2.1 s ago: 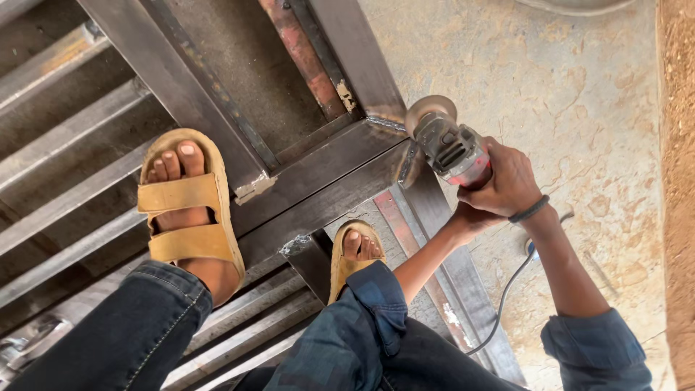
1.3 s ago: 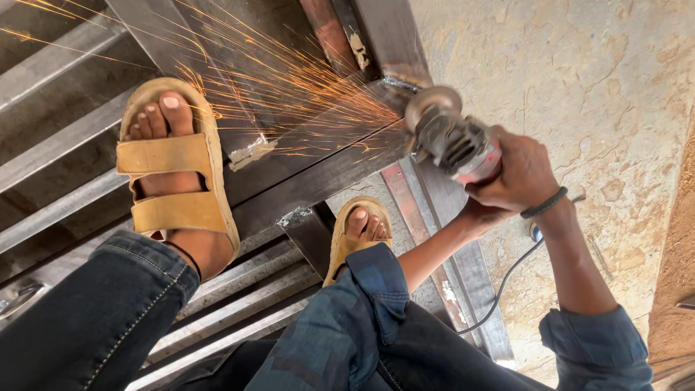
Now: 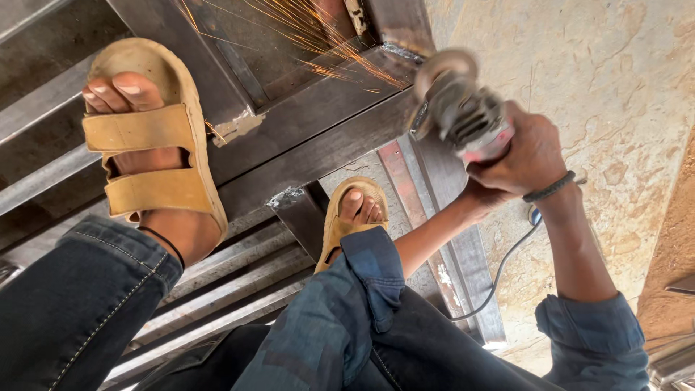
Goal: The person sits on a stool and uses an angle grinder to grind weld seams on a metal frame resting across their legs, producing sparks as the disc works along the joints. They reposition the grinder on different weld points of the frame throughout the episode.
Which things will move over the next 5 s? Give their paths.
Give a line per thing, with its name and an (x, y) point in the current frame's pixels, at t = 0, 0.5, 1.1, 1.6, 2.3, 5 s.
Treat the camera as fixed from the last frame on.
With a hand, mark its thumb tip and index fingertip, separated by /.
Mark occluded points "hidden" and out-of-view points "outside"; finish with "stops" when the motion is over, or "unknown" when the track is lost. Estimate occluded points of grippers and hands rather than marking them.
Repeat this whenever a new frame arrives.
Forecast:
red and grey angle grinder: (470, 119) (466, 140) (624, 154) outside outside hidden
left hand: (541, 182)/(536, 144) (546, 194)/(544, 154) (576, 247)/(586, 199) (684, 389)/outside (668, 228)/(677, 185) (458, 115)/(433, 77)
right hand: (466, 167)/(483, 114) (472, 175)/(485, 133) (560, 185)/(600, 162) outside (659, 142)/outside unknown

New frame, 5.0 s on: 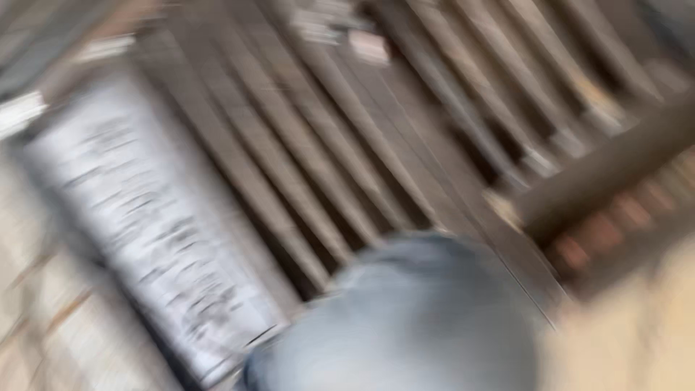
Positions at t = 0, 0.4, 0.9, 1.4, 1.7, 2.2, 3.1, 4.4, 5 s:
red and grey angle grinder: hidden outside (549, 384) outside outside outside (542, 390) (531, 385) outside
left hand: (520, 372)/(531, 344) outside outside outside outside outside outside outside outside

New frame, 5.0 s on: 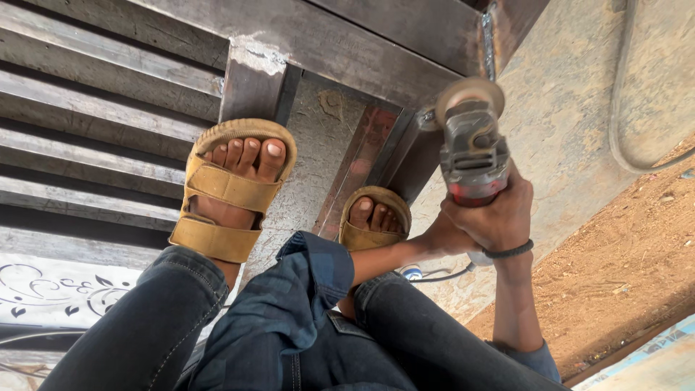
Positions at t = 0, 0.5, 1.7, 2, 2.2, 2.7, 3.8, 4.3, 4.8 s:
red and grey angle grinder: (475, 163) (490, 155) (481, 156) (490, 153) (473, 159) (482, 158) (467, 167) (491, 150) (499, 149)
right hand: (447, 195)/(476, 150) (451, 190)/(480, 159) (452, 190)/(479, 154) (451, 187)/(478, 153) (444, 194)/(470, 157) (443, 193)/(468, 160) (439, 196)/(471, 164) (451, 188)/(478, 157) (457, 186)/(486, 157)

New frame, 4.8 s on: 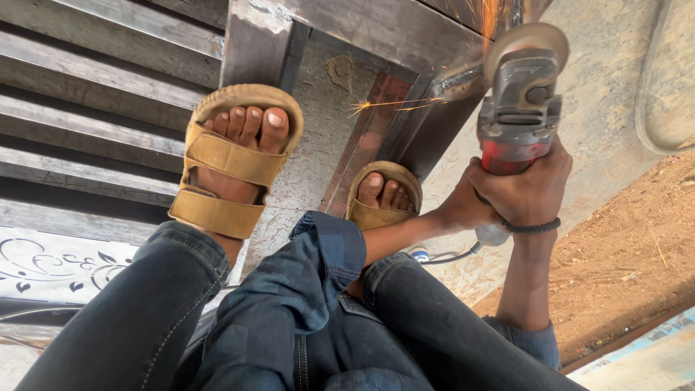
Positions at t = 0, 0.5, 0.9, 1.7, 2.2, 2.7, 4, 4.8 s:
red and grey angle grinder: (518, 123) (506, 129) (512, 128) (546, 116) (530, 125) (536, 122) (526, 127) (567, 130)
left hand: (514, 224)/(511, 172) (517, 222)/(517, 169) (517, 226)/(523, 174) (520, 222)/(524, 176) (516, 225)/(514, 166) (517, 222)/(522, 177) (517, 226)/(525, 180) (514, 228)/(523, 198)
right hand: (472, 162)/(504, 129) (472, 162)/(509, 128) (473, 163)/(509, 130) (484, 154)/(517, 132) (482, 156)/(519, 132) (484, 156)/(519, 133) (484, 158)/(521, 134) (500, 159)/(533, 142)

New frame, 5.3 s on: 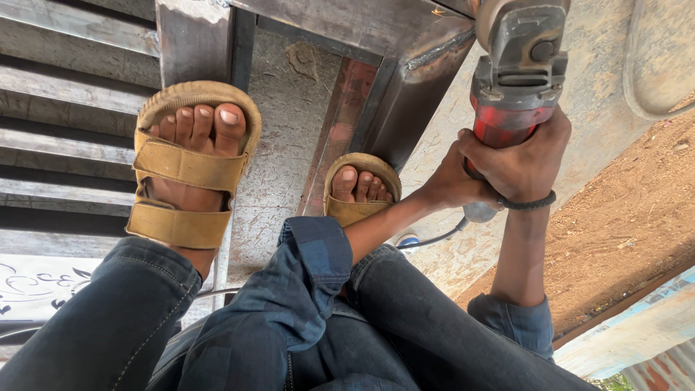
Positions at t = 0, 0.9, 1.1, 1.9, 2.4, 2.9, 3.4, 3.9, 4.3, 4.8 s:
red and grey angle grinder: (516, 92) (492, 108) (507, 101) (496, 104) (478, 109) (465, 115) (467, 114) (452, 114) (468, 111) (434, 119)
left hand: (503, 202)/(511, 154) (503, 210)/(515, 154) (501, 205)/(498, 146) (498, 207)/(495, 158) (497, 202)/(488, 156) (497, 207)/(492, 159) (498, 209)/(492, 151) (489, 209)/(487, 162) (484, 207)/(483, 162) (473, 207)/(472, 156)
right hand: (466, 134)/(499, 105) (456, 141)/(489, 107) (454, 141)/(488, 101) (448, 150)/(479, 111) (446, 151)/(472, 113) (445, 148)/(473, 108) (446, 153)/(471, 115) (436, 154)/(466, 104) (434, 155)/(460, 117) (430, 157)/(455, 113)

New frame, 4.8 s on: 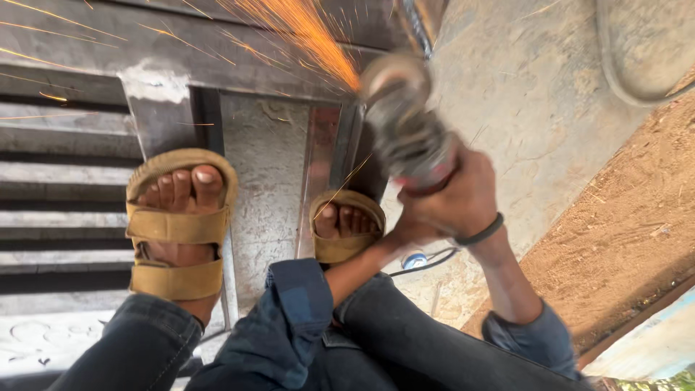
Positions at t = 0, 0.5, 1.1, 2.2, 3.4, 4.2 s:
red and grey angle grinder: (413, 144) (404, 149) (531, 88) (469, 114) (476, 108) (448, 121)
left hand: (468, 222)/(460, 172) (469, 219)/(466, 170) (503, 212)/(504, 163) (490, 213)/(477, 157) (488, 212)/(479, 147) (486, 213)/(477, 146)
right hand: (407, 186)/(426, 141) (404, 182)/(428, 139) (470, 140)/(495, 114) (431, 168)/(454, 126) stops

